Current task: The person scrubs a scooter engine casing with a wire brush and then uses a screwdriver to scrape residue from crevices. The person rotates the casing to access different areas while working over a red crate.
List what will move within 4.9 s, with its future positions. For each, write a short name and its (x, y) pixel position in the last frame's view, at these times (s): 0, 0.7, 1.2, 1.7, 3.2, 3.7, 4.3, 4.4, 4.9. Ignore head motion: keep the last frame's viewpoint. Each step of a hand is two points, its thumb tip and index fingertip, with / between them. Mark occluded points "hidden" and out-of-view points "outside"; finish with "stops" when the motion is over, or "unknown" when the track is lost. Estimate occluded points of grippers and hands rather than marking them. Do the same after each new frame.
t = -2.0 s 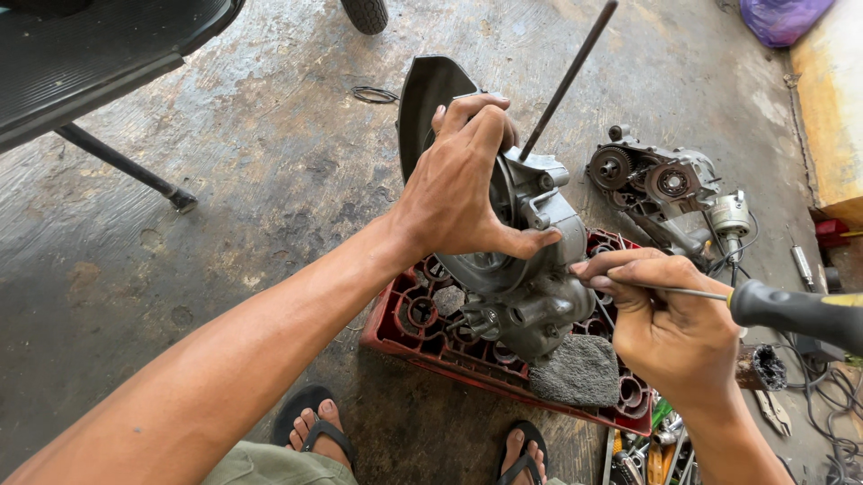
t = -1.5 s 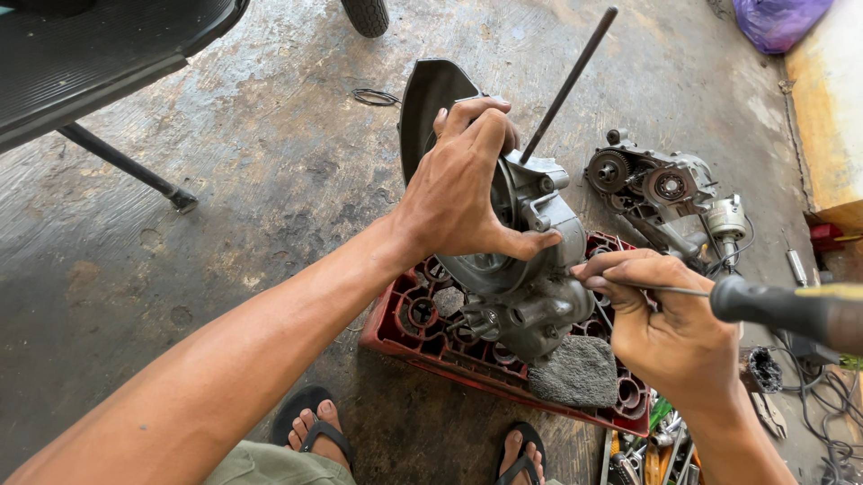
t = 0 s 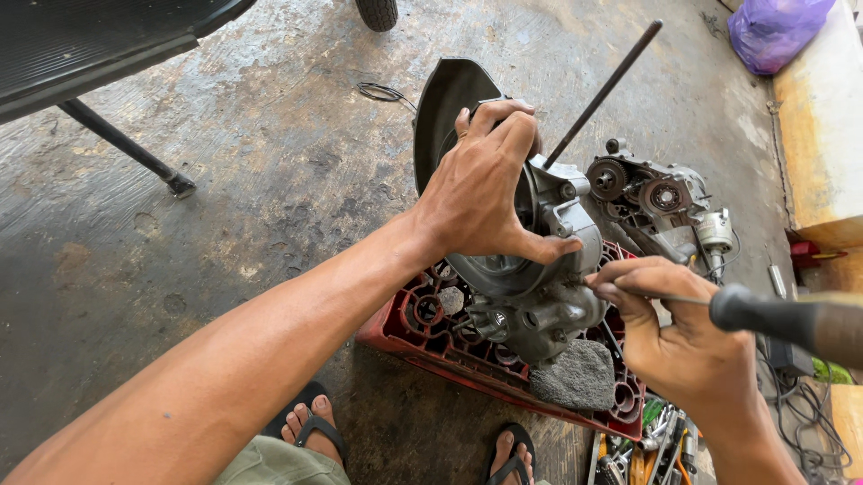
grey metal engine casing with long stud: (515, 232) (517, 230) (523, 221) (529, 208) (507, 237) (494, 238) (685, 198) (744, 172) (812, 38)
black and yellow screwdriver: (728, 307) outside (607, 296) stops
black-handled wire brush: hidden (610, 312) (610, 312) (610, 312) (575, 386) (577, 387) (733, 363) (821, 321) outside
left hand: (577, 257)/(525, 163) (575, 260)/(556, 137) (558, 251)/(533, 160) (562, 256)/(542, 165) (584, 272)/(538, 192) (579, 255)/(502, 173) (731, 343)/outside (761, 357)/outside (672, 332)/(703, 397)
right hand: (616, 295)/(624, 287) (728, 308)/(753, 313) (605, 336)/(612, 331) (606, 326)/(611, 315) (521, 399)/(558, 342) (515, 417)/(552, 370) (757, 288)/(642, 287) (779, 271)/(688, 254) (806, 224)/(814, 228)

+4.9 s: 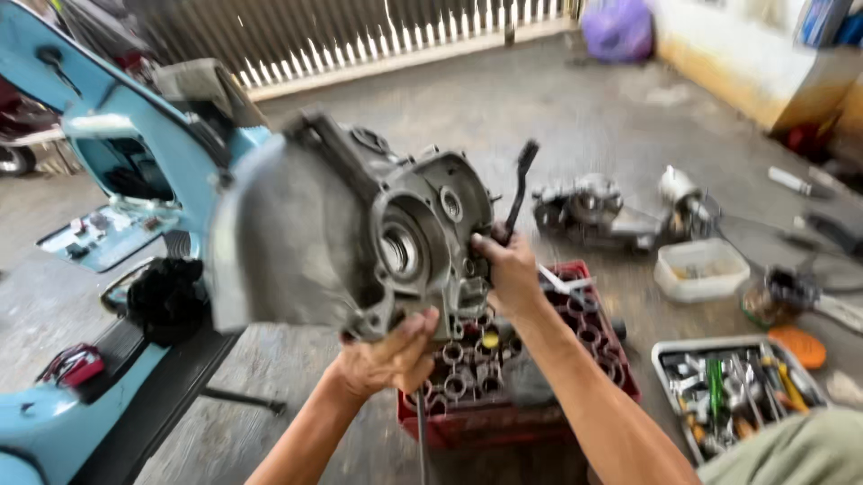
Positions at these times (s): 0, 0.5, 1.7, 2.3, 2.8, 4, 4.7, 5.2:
grey metal engine casing with long stud: (364, 236) (383, 300) (410, 305) (400, 299) (401, 304) (405, 308) (402, 305) (397, 311)
black-handled wire brush: (516, 202) (486, 308) (472, 319) (494, 314) (512, 310) (512, 379) (506, 361) (452, 328)
left hand: (421, 343)/(428, 363) (426, 329)/(386, 294) (452, 310)/(425, 268) (451, 307)/(421, 267) (454, 311)/(411, 263) (447, 305)/(406, 269) (438, 278)/(397, 247) (413, 270)/(377, 266)
right hand: (462, 259)/(475, 254) (471, 316)/(469, 336) (503, 310)/(502, 308) (496, 305)/(492, 307) (543, 330)/(532, 301) (528, 398)/(530, 392) (528, 380)/(525, 369) (478, 339)/(464, 325)

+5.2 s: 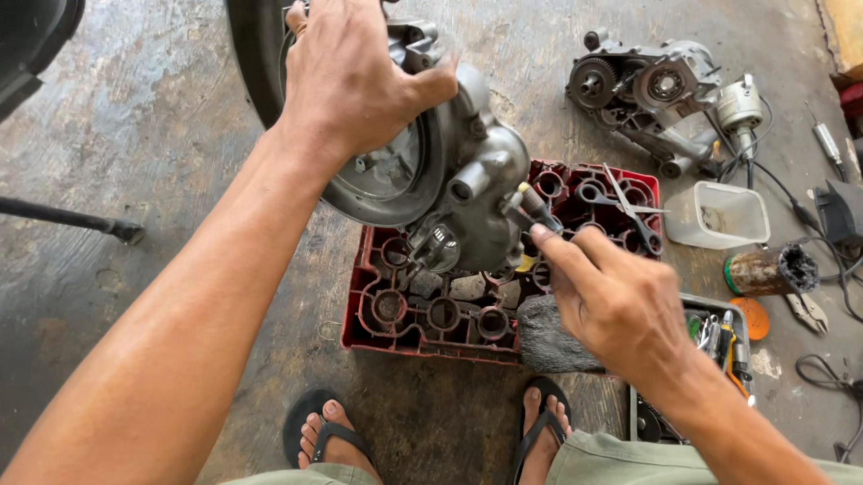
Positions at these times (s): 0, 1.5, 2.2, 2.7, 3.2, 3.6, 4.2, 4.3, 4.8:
grey metal engine casing with long stud: (394, 141) (401, 138) (406, 138) (408, 132) (409, 132) (410, 130) (400, 139) (398, 141) (385, 139)
black-handled wire brush: (553, 245) (540, 236) (581, 225) (612, 217) (586, 198) (595, 180) (586, 259) (576, 269) (536, 260)
left hand: (459, 65)/(376, 22) (504, 75)/(413, 20) (502, 72)/(416, 27) (493, 75)/(411, 5) (497, 75)/(423, 5) (494, 69)/(421, 1) (469, 64)/(396, 6) (467, 61)/(393, 19) (465, 51)/(368, 22)
right hand: (552, 258)/(537, 226) (546, 264)/(530, 227) (542, 248)/(540, 221) (596, 232)/(608, 217) (570, 208)/(575, 211) (591, 199)/(602, 197) (574, 267)/(579, 255) (561, 277)/(568, 268) (524, 276)/(526, 283)

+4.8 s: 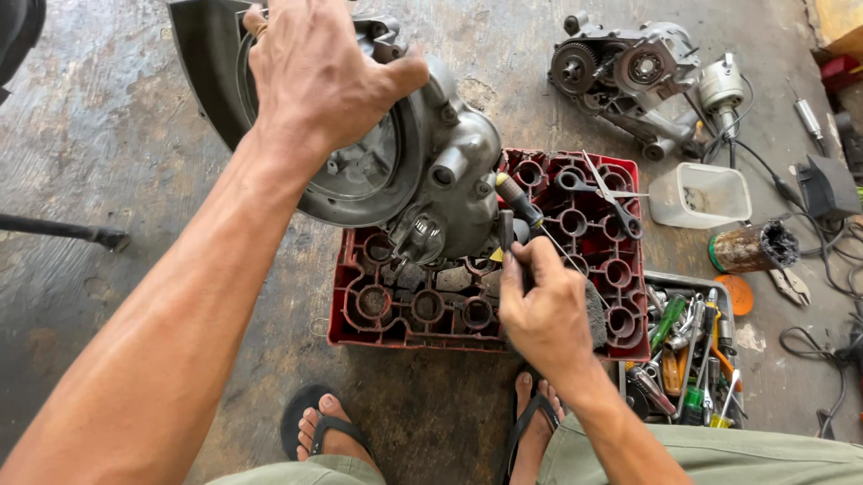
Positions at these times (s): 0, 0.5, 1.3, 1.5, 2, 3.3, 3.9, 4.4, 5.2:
grey metal engine casing with long stud: (361, 141) (370, 151) (368, 139) (367, 146) (376, 210) (353, 228) (365, 245) (365, 243) (355, 233)
black-handled wire brush: (512, 256) (520, 292) (620, 266) (619, 267) (696, 358) stops
grey steel wool pad: (566, 318) (566, 318) (566, 318) (566, 318) (694, 410) (583, 311) (649, 318) (632, 338) (620, 358)
left hand: (436, 53)/(339, 26) (452, 68)/(357, 9) (420, 52)/(339, 5) (395, 55)/(320, 14) (416, 120)/(306, 71) (355, 138)/(267, 96) (376, 154)/(280, 111) (384, 149)/(288, 105) (381, 139)/(289, 99)
right hand: (503, 271)/(505, 278) (502, 285)/(507, 296) (597, 268)/(603, 268) (597, 268)/(602, 256) (568, 341)/(558, 302) (498, 266)/(485, 255) (584, 240)/(560, 233) (514, 269)/(516, 244) (521, 274)/(514, 225)

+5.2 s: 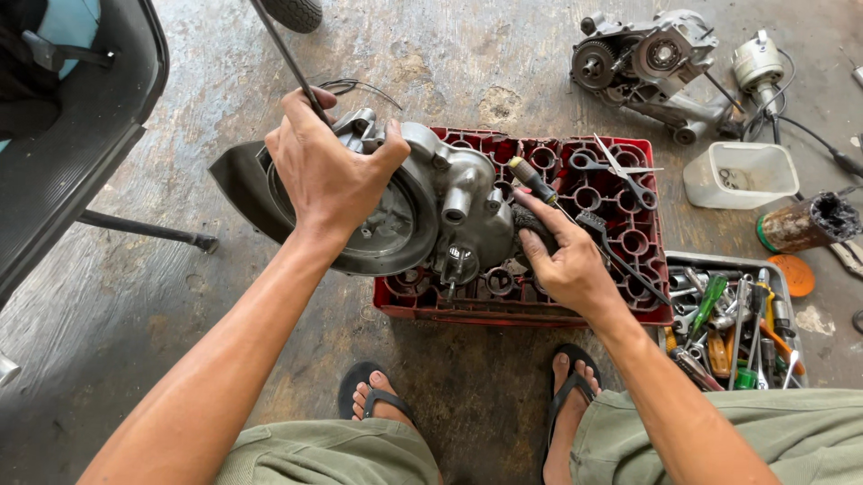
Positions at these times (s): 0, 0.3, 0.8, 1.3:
grey steel wool pad: (533, 226) (531, 222) (548, 237) (591, 212)
left hand: (393, 126)/(329, 105) (395, 119)/(333, 105) (380, 114)/(327, 103) (384, 104)/(324, 84)
right hand: (521, 233)/(513, 193) (526, 224)/(525, 191) (553, 217)/(547, 193) (577, 219)/(615, 177)

